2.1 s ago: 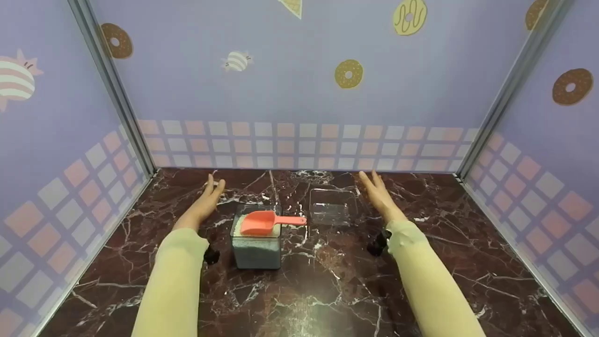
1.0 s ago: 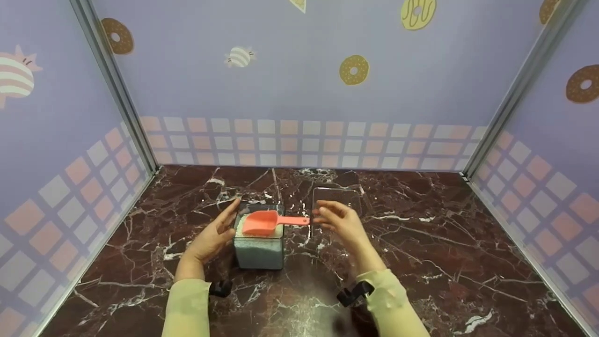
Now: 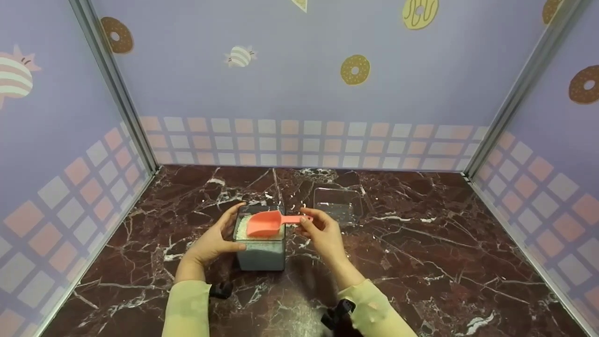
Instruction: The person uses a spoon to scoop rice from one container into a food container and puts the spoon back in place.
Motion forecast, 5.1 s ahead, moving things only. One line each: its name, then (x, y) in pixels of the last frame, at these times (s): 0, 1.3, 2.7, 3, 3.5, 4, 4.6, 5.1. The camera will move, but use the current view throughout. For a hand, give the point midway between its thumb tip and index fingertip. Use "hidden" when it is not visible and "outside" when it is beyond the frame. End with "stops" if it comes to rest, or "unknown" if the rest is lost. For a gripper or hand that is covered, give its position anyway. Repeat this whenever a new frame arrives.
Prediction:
right hand: (298, 211) (301, 198) (286, 204) (280, 209) (280, 210) (281, 210) (285, 208) (293, 208)

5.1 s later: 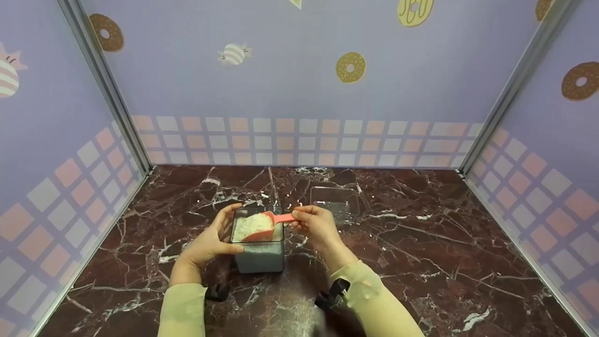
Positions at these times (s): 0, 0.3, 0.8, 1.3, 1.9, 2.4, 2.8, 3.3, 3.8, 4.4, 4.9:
red plastic scoop: (267, 223) (269, 221) (280, 216) (317, 198) (345, 198) (357, 194) (355, 191) (327, 183) (281, 203) (270, 218) (270, 226)
right hand: (289, 208) (292, 208) (302, 205) (339, 192) (363, 188) (366, 179) (364, 176) (349, 172) (295, 184) (269, 198) (274, 211)

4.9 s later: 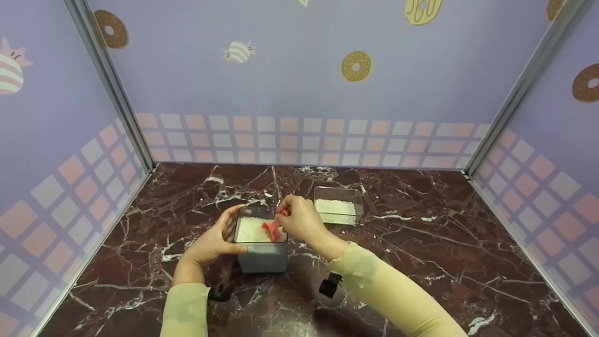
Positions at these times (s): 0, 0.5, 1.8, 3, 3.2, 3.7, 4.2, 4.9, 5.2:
red plastic scoop: (273, 226) (272, 226) (266, 224) (282, 213) (295, 204) (338, 190) (349, 197) (361, 189) (359, 190)
right hand: (277, 211) (278, 209) (287, 206) (306, 204) (319, 196) (359, 184) (367, 185) (371, 177) (378, 182)

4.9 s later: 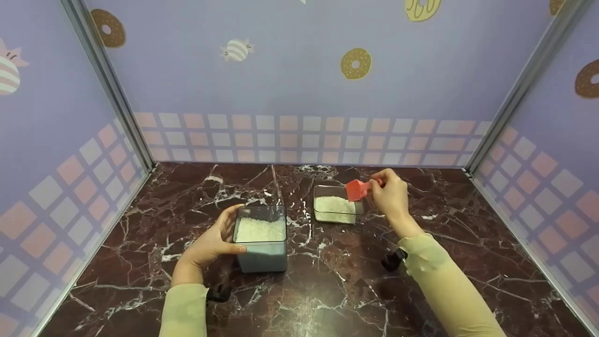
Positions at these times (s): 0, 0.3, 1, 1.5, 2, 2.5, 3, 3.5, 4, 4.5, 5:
red plastic scoop: (361, 188) (359, 189) (325, 188) (282, 211) (276, 228) (271, 235) (267, 232) (265, 229) (264, 227) (268, 225) (272, 223)
right hand: (371, 175) (378, 180) (348, 180) (290, 194) (282, 211) (276, 217) (277, 215) (279, 214) (282, 212) (291, 210) (295, 212)

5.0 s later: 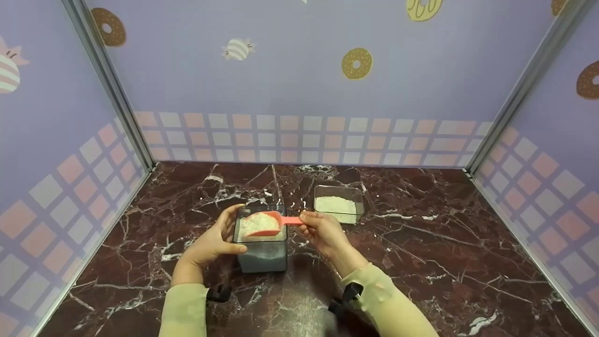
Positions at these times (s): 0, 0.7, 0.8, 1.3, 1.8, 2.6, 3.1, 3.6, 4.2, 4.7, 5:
red plastic scoop: (272, 223) (319, 193) (331, 189) (358, 194) (364, 189) (315, 187) (283, 208) (271, 223) (275, 227) (271, 225) (266, 226)
right hand: (296, 212) (342, 188) (352, 185) (374, 180) (372, 176) (339, 177) (292, 193) (270, 209) (276, 214) stops

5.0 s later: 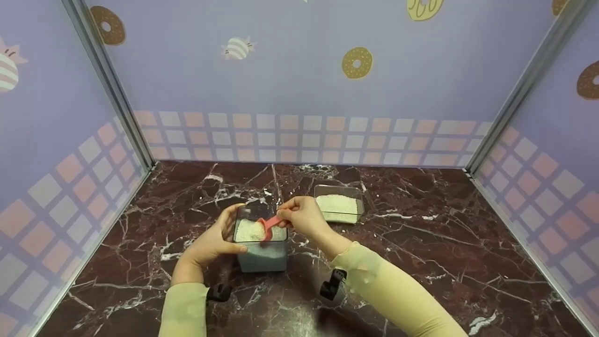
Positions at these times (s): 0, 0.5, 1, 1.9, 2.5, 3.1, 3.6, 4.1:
red plastic scoop: (266, 226) (262, 226) (262, 225) (270, 222) (276, 218) (301, 201) (340, 190) (357, 196)
right hand: (276, 209) (276, 208) (280, 207) (291, 207) (298, 207) (326, 193) (362, 186) (372, 187)

